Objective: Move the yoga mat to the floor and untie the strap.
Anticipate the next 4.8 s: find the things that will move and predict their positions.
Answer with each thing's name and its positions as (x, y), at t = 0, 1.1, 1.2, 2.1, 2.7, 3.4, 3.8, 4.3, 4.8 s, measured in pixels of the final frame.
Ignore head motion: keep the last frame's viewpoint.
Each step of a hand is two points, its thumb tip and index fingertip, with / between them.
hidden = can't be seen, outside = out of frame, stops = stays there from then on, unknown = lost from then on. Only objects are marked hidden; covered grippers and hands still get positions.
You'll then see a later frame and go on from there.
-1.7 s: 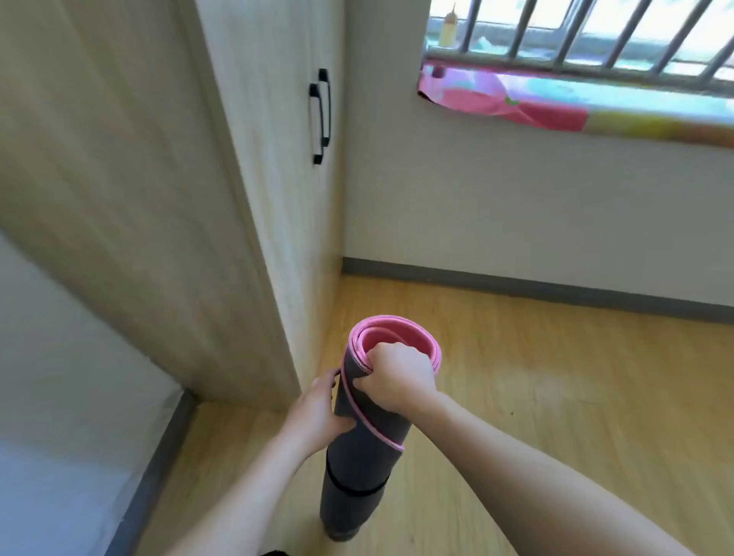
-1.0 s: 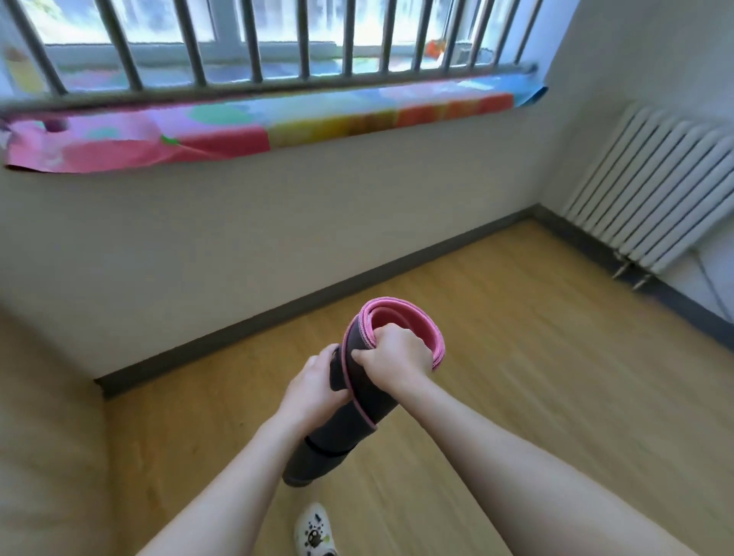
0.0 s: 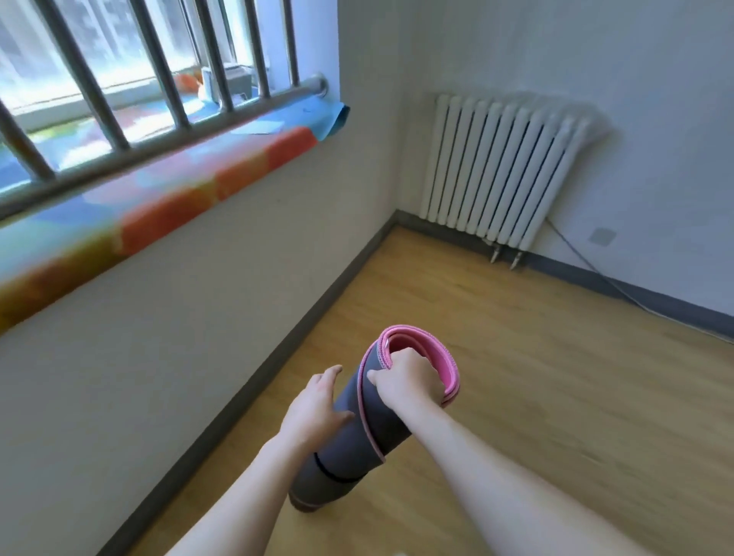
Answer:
pink and gray yoga mat: (361, 430) (450, 246) (458, 253) (487, 331) (473, 349) (456, 352) (458, 344) (462, 336) (461, 336)
black velcro strap: (334, 476) (425, 244) (434, 250) (478, 327) (469, 350) (459, 356) (461, 348) (466, 338) (466, 338)
left hand: (358, 410)/(342, 360) (455, 259)/(447, 240) (467, 264)/(461, 245) (534, 361)/(537, 344) (510, 378)/(513, 365) (444, 367)/(451, 351) (448, 360)/(455, 342) (455, 346)/(461, 321) (450, 346)/(461, 321)
right hand: (376, 365)/(386, 375) (469, 231)/(475, 235) (485, 237)/(491, 241) (550, 361)/(563, 365) (531, 387)/(538, 385) (462, 374)/(465, 363) (465, 358)/(470, 347) (469, 334)/(473, 330) (464, 354)/(473, 327)

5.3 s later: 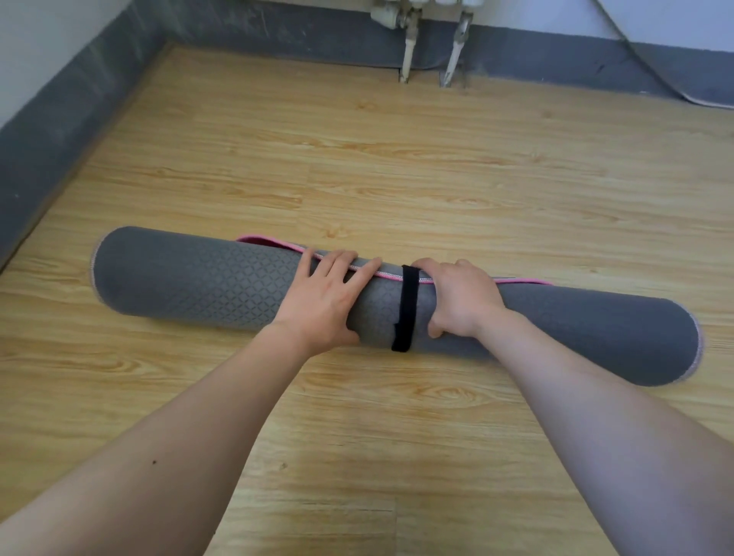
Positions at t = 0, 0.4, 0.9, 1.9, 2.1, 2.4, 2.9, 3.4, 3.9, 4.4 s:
pink and gray yoga mat: (392, 307) (393, 353) (391, 315) (391, 320) (395, 323) (399, 329) (407, 340) (398, 335) (392, 335) (391, 331)
black velcro strap: (407, 308) (415, 357) (421, 316) (424, 321) (426, 318) (428, 313) (442, 259) (412, 392) stops
left hand: (361, 331)/(378, 251) (368, 378)/(387, 290) (386, 343)/(376, 259) (426, 320)/(374, 271) (424, 333)/(374, 277) (423, 344)/(375, 278) (415, 374)/(385, 304) (417, 364)/(380, 299) (411, 358)/(374, 303) (409, 352)/(369, 304)
right hand: (432, 328)/(415, 261) (446, 373)/(413, 318) (402, 318)/(410, 270) (419, 288)/(419, 295) (434, 263)/(433, 273) (447, 246)/(443, 257) (471, 219)/(461, 227) (446, 271)/(441, 278) (439, 284)/(437, 280) (426, 281)/(428, 253)

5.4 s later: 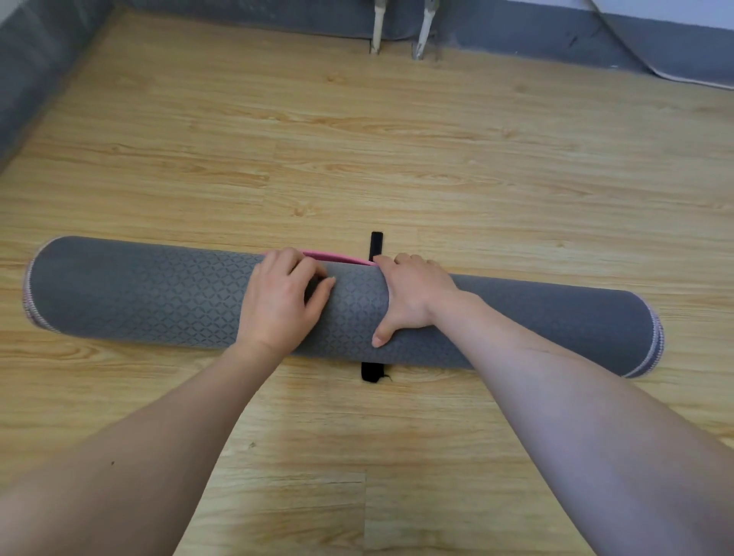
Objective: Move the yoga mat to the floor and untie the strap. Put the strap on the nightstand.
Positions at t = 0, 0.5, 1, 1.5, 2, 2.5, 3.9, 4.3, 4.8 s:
pink and gray yoga mat: (346, 310) (362, 281) (339, 252) (364, 273) (352, 279) (350, 280) (329, 105) stops
black velcro strap: (373, 370) (373, 370) (346, 319) (329, 294) (322, 297) (325, 248) hidden hidden hidden
left hand: (329, 276)/(319, 277) (338, 376)/(339, 370) (348, 370)/(366, 363) (318, 255)/(325, 251) (306, 253)/(313, 242) (322, 183)/(330, 175) unknown
right hand: (370, 345)/(375, 259) (379, 304)/(387, 248) (369, 285)/(383, 223) (367, 297)/(379, 238) (363, 314)/(371, 232) (360, 299)/(361, 231) unknown

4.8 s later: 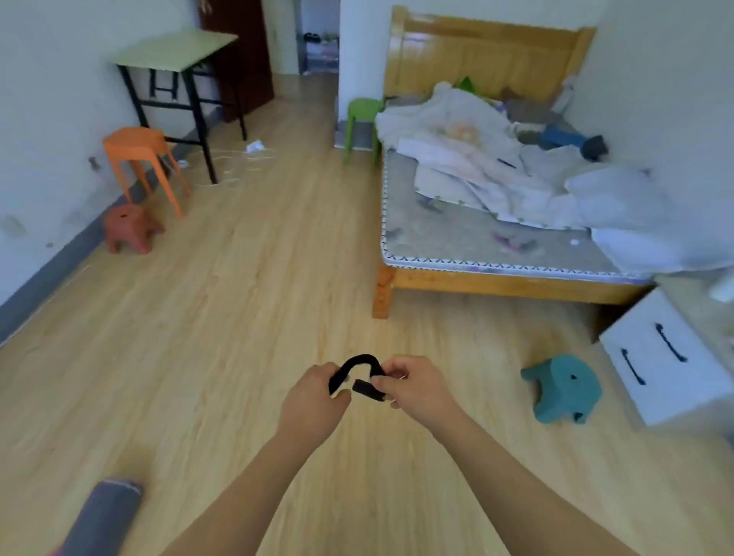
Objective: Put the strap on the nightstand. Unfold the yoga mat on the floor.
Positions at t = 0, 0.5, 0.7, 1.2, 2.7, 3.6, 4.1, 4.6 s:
black velcro strap: (360, 360) (651, 338) (717, 317) outside outside hidden hidden hidden
left hand: (344, 386)/(348, 376) (615, 356)/(616, 346) (671, 335)/(681, 328) outside outside (557, 286)/(532, 267) (441, 426)/(401, 414) (207, 527)/(150, 536)
right hand: (370, 381)/(373, 385) (656, 361)/(662, 366) (716, 336)/(726, 339) outside outside (564, 264)/(550, 271) (429, 370)/(421, 386) (192, 452)/(190, 471)

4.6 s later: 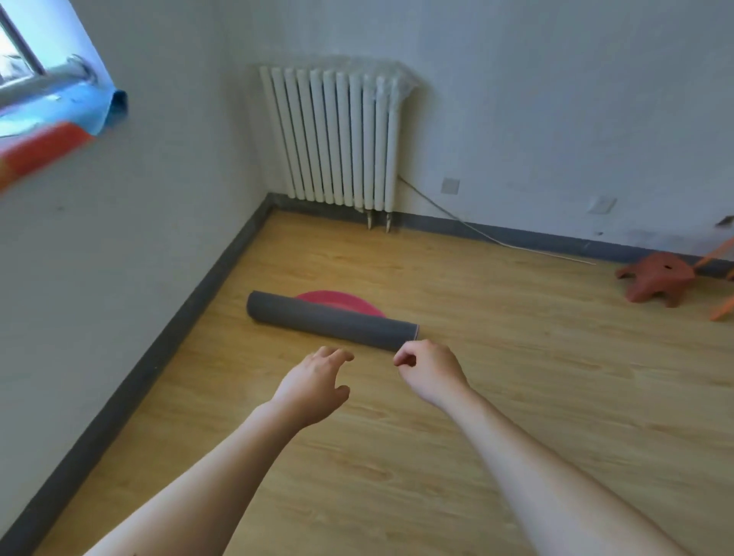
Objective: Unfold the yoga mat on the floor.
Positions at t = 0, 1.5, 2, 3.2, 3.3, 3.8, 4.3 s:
pink and gray yoga mat: (333, 319) (322, 304) (322, 319) (314, 340) (314, 342) (309, 356) (302, 367)
left hand: (352, 381)/(354, 347) (314, 303)/(319, 296) (311, 323)/(314, 311) (290, 358)/(294, 350) (289, 364)/(295, 350) (281, 388)/(286, 380) (265, 413)/(276, 402)
right hand: (403, 363)/(391, 364) (335, 303)/(336, 301) (334, 324)/(340, 314) (323, 365)/(326, 360) (321, 373)/(327, 362) (317, 400)/(318, 391) (305, 427)/(313, 411)

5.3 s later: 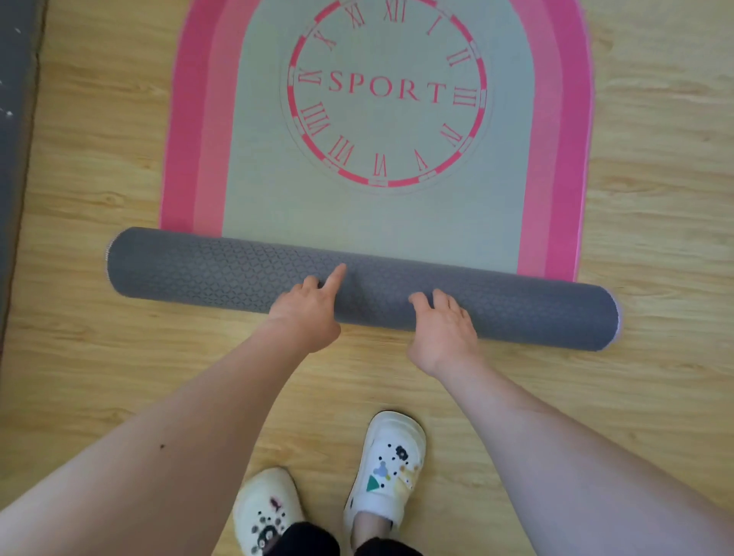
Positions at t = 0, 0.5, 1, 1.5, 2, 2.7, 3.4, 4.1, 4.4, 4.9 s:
pink and gray yoga mat: (374, 183) (369, 238) (351, 294) (354, 331) (359, 363) (348, 440) (332, 521) outside (344, 554) (339, 553)
left hand: (327, 318)/(339, 263) (314, 370)/(329, 342) (302, 441)/(316, 384) (300, 479)/(305, 416) (306, 526)/(307, 485) outside outside outside outside outside
right hand: (424, 337)/(415, 295) (418, 383)/(410, 346) (401, 462)/(403, 392) (388, 488)/(392, 428) (397, 540)/(384, 502) outside outside outside outside outside

